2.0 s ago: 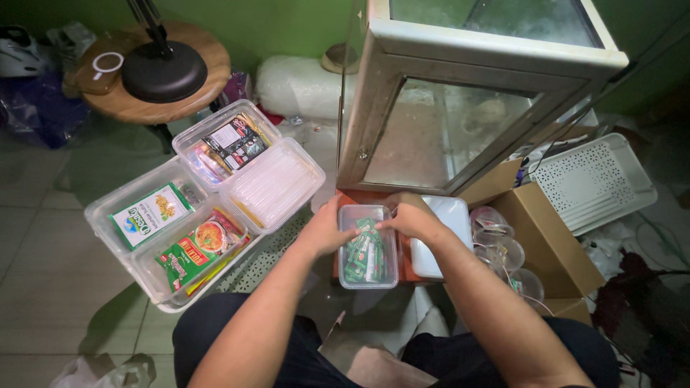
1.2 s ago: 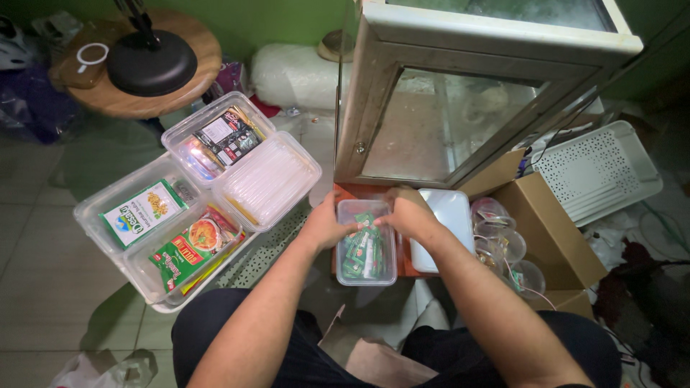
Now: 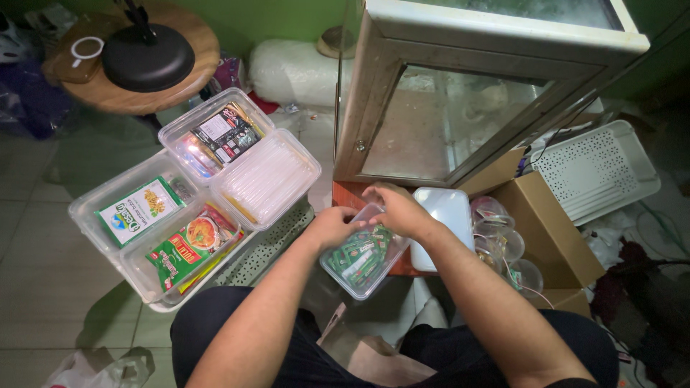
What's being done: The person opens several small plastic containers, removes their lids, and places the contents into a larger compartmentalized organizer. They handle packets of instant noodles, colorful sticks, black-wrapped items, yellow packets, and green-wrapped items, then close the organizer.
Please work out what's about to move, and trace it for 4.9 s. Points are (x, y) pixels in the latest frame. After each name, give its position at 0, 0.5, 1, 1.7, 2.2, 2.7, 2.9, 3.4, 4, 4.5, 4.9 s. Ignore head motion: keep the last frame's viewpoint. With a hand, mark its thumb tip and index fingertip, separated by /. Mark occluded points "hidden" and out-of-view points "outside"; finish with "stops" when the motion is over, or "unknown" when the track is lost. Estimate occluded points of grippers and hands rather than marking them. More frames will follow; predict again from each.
clear plastic container of green packets: (364, 253) (366, 239) (368, 247) (371, 248) (364, 256) (368, 258) (366, 258) (367, 256) (368, 255) (369, 259) (367, 261)
left hand: (363, 227)/(361, 219) (341, 253)/(325, 221) (350, 216)/(354, 204) (359, 222)/(352, 206) (356, 232)/(349, 215) (361, 232)/(357, 224) (361, 232)/(357, 224) (360, 230)/(357, 219) (349, 211)/(354, 214) (351, 244)/(349, 227) (352, 243)/(350, 226)
right hand: (374, 224)/(368, 196) (383, 218)/(387, 201) (365, 218)/(370, 196) (367, 219)/(373, 198) (363, 223)/(362, 201) (362, 225)/(361, 210) (361, 224)/(361, 207) (362, 224)/(359, 206) (358, 224)/(357, 204) (363, 228)/(356, 209) (361, 233)/(355, 212)

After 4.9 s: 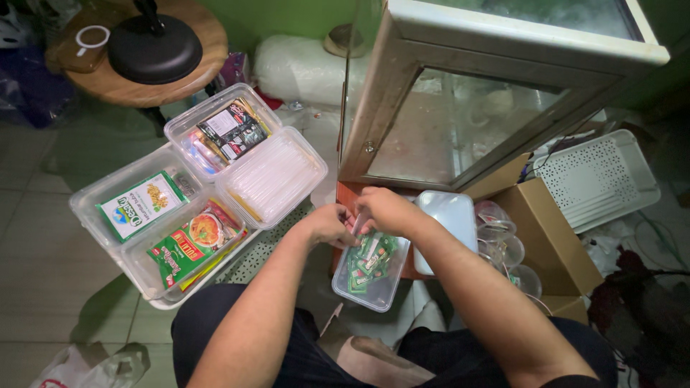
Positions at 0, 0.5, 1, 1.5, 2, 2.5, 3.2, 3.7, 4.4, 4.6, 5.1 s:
clear plastic container of green packets: (371, 264) (371, 264) (371, 247) (367, 252) (367, 251) (364, 255) (366, 263) (367, 258) (364, 241) (367, 236) (362, 234)
clear plastic lid: (371, 262) (371, 261) (371, 246) (367, 250) (367, 249) (365, 254) (367, 263) (369, 257) (406, 255) (434, 251) (472, 221)
left hand: (356, 246)/(355, 228) (356, 245)/(353, 226) (352, 237)/(343, 218) (362, 225)/(352, 208) (361, 224)/(348, 208) (353, 204)/(346, 211) (343, 218)/(342, 216) (344, 216)/(341, 212) (341, 204)/(336, 202) (336, 204)/(332, 202) (329, 207)/(324, 206)
right hand: (366, 235)/(361, 214) (365, 234)/(358, 214) (385, 229)/(391, 210) (379, 230)/(387, 205) (377, 228)/(383, 203) (369, 229)/(369, 204) (363, 235)/(351, 215) (353, 223)/(355, 212) (428, 243)/(430, 231) (475, 240)/(477, 232) (511, 263)/(521, 257)

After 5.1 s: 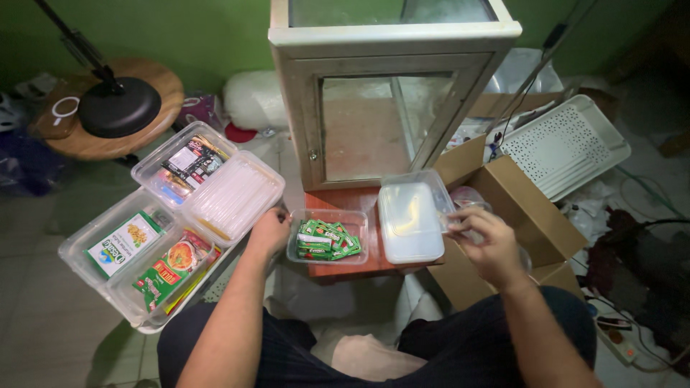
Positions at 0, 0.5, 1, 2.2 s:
clear plastic lid: (415, 205) (410, 223) (408, 223) (402, 219)
left hand: (291, 217)/(287, 217) (286, 222)/(286, 222) (289, 219)/(286, 220) (293, 241)/(286, 223)
right hand: (449, 236)/(455, 229) (444, 256)/(443, 249) (434, 262)/(437, 253) (367, 235)/(366, 215)

